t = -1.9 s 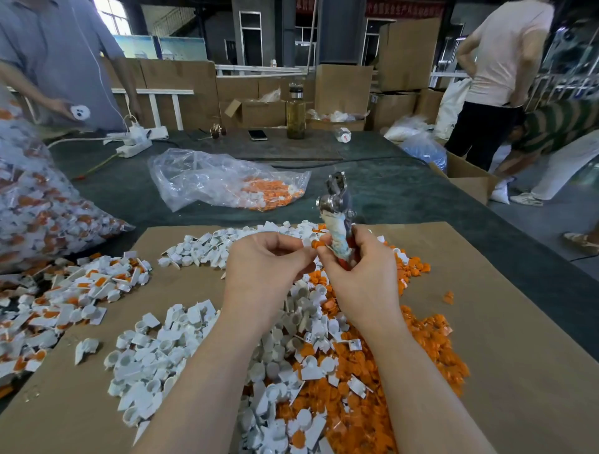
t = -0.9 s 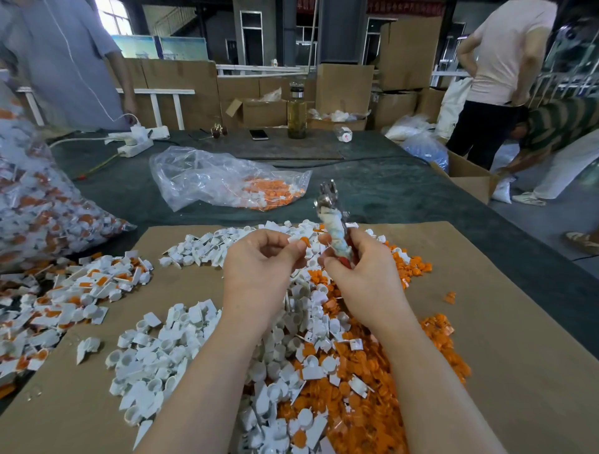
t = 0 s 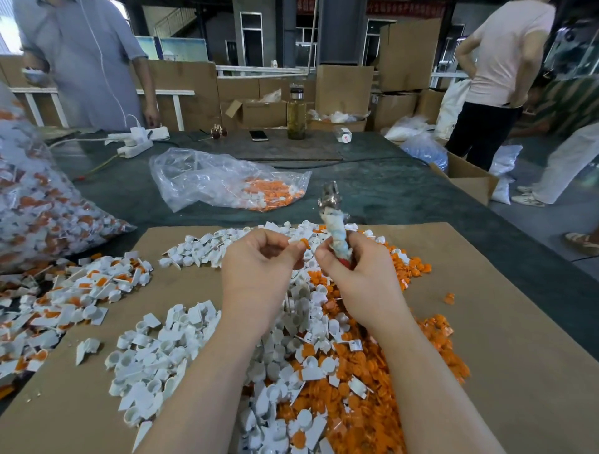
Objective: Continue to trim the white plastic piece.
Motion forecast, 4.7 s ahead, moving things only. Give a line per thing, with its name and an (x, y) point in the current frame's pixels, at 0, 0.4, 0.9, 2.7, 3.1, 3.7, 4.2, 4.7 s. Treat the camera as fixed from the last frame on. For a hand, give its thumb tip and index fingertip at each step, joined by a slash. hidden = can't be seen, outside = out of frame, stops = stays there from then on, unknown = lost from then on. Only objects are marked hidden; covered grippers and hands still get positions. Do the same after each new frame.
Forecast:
metal cutting pliers with taped handle: (333, 219) (335, 218) (333, 220) (347, 253) (322, 272) (332, 253) (347, 232) (343, 231)
left hand: (302, 241)/(294, 246) (312, 243)/(307, 249) (305, 243)/(302, 247) unknown
right hand: (316, 247)/(320, 254) (316, 244)/(333, 261) (315, 248)/(322, 261) (352, 278)/(364, 286) (319, 298)/(336, 296) (329, 273)/(343, 280) (336, 256)/(343, 259) (334, 253)/(335, 258)

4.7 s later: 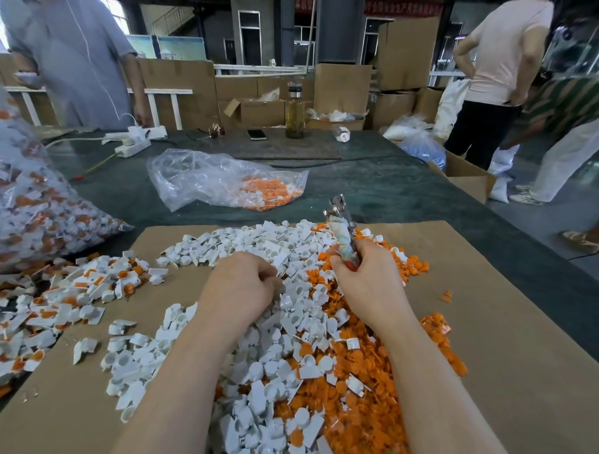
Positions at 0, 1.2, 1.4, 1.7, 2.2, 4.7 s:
metal cutting pliers with taped handle: (341, 229) (341, 214) (340, 214) (327, 219) (326, 219) (327, 267)
left hand: (278, 273)/(278, 271) (317, 245)/(315, 246) (317, 244)/(313, 246) (313, 239)/(308, 248) (309, 243)/(305, 249) (190, 230)/(194, 229)
right hand: (331, 251)/(333, 256) (320, 237)/(332, 244) (318, 238)/(329, 241) (313, 249)/(321, 248) (312, 248)/(317, 241) (332, 288)/(337, 285)

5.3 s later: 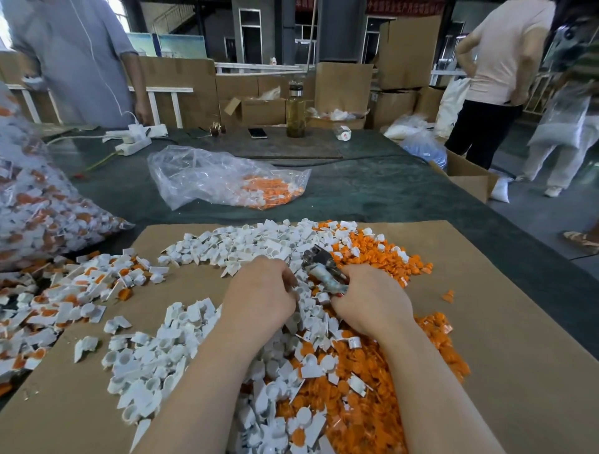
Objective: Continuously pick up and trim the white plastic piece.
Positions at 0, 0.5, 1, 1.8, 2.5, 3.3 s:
metal cutting pliers with taped handle: (324, 271) (330, 261) (348, 218) (334, 219) (326, 222) (328, 239)
white plastic piece with orange insert: hidden hidden (304, 248) (310, 243) (310, 246) (294, 237)
left hand: (293, 283)/(295, 276) (297, 289)/(296, 279) (309, 254)/(301, 248) (317, 251)/(307, 246) (311, 249)/(309, 249) (289, 236)/(290, 240)
right hand: (331, 292)/(335, 287) (333, 280)/(345, 283) (328, 242)/(327, 247) (316, 244)/(326, 241) (314, 249)/(320, 244) (317, 274)/(321, 272)

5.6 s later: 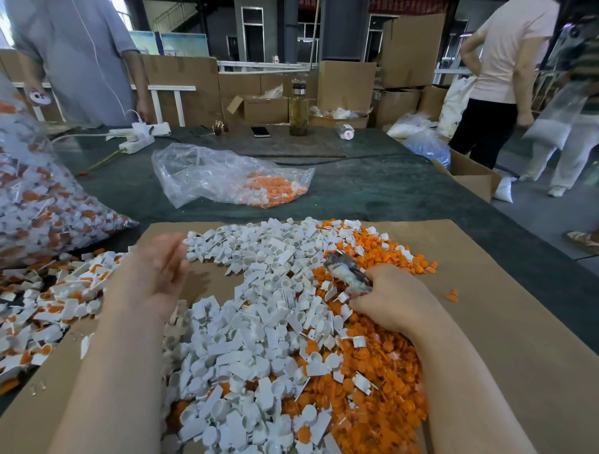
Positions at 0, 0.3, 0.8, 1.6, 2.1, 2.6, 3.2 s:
metal cutting pliers with taped handle: (346, 272) (342, 276) (338, 242) (349, 216) (352, 215) (346, 218) (335, 223)
white plastic piece with orange insert: hidden hidden (265, 255) (306, 240) (313, 238) stops
left hand: (178, 232)/(180, 227) (261, 278)/(253, 270) (273, 255)/(276, 253) (314, 241)/(302, 236) (325, 247)/(314, 241) (327, 243)/(320, 238) (322, 240)/(315, 242)
right hand: (351, 298)/(361, 296) (355, 297)/(361, 300) (332, 265)/(333, 262) (327, 236)/(331, 234) (328, 233)/(339, 240) (324, 239)/(335, 241) (323, 249)/(325, 244)

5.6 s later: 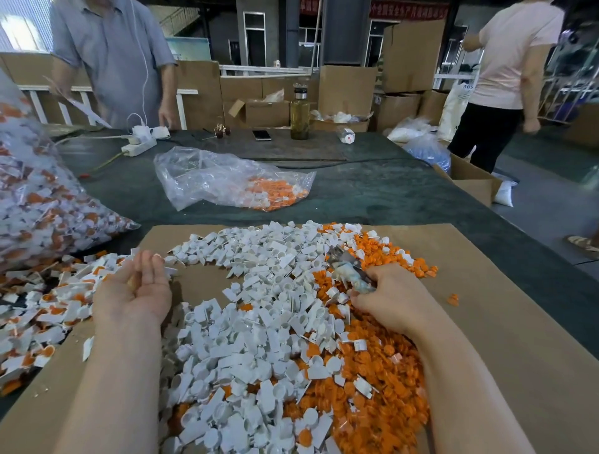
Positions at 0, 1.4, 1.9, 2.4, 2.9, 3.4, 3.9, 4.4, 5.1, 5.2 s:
metal cutting pliers with taped handle: (349, 271) (349, 241) (353, 227) (348, 229) (345, 247) (307, 268) (346, 229) (351, 223) stops
white plastic piece with orange insert: hidden (277, 248) (302, 245) (306, 251) (292, 245) (272, 236) (294, 240) (313, 240) (321, 245) (320, 246)
left hand: (132, 262)/(139, 261) (285, 256)/(282, 239) (300, 236)/(308, 243) (308, 254)/(303, 250) (297, 251)/(291, 247) (275, 239)/(267, 238) (299, 245)/(294, 244) (319, 248)/(315, 248) (324, 248)/(325, 251) (324, 248)/(325, 253)
right hand: (351, 292)/(366, 298) (337, 267)/(340, 262) (330, 252)/(334, 251) (330, 250)/(333, 246) (337, 262)/(344, 266) (309, 286)/(324, 283) (324, 249)/(334, 251) (328, 240)/(342, 249) (326, 243)/(337, 247) (325, 243)/(336, 248)

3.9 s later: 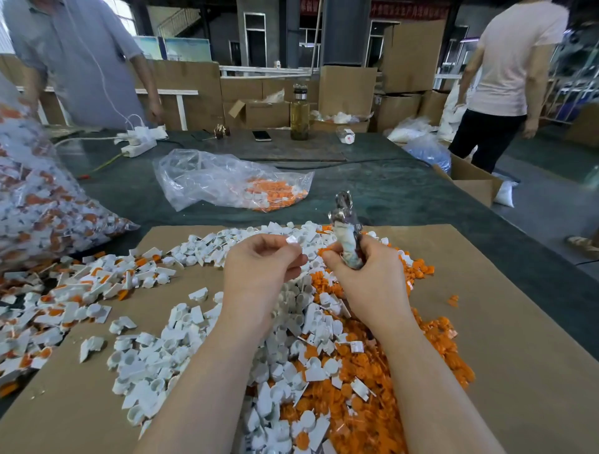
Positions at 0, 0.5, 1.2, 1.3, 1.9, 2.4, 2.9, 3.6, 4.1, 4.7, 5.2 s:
metal cutting pliers with taped handle: (344, 229) (349, 223) (348, 223) (346, 223) (337, 231) (338, 241) (338, 228) (329, 255) (323, 256) (326, 257) (337, 252)
white plastic piece with orange insert: (292, 241) (311, 241) (319, 246) (318, 246) (311, 242) (302, 237) (314, 250) (296, 233) (296, 233) (257, 231) hidden
left hand: (297, 246)/(292, 244) (317, 248)/(313, 249) (322, 249)/(323, 252) (322, 249)/(323, 253) (309, 241)/(304, 245) (303, 242)/(299, 243) (316, 249)/(311, 254) (297, 238)/(295, 238) (297, 239)/(297, 239) (257, 236)/(256, 236) (131, 279)/(143, 262)
right hand: (323, 250)/(333, 252) (326, 241)/(340, 250) (324, 244)/(335, 248) (324, 244)/(334, 249) (322, 258)/(321, 247) (321, 268)/(325, 266) (319, 249)/(325, 243) (314, 289)/(323, 284) (312, 284)/(310, 285) (316, 283)/(330, 282) (329, 275)/(345, 276)

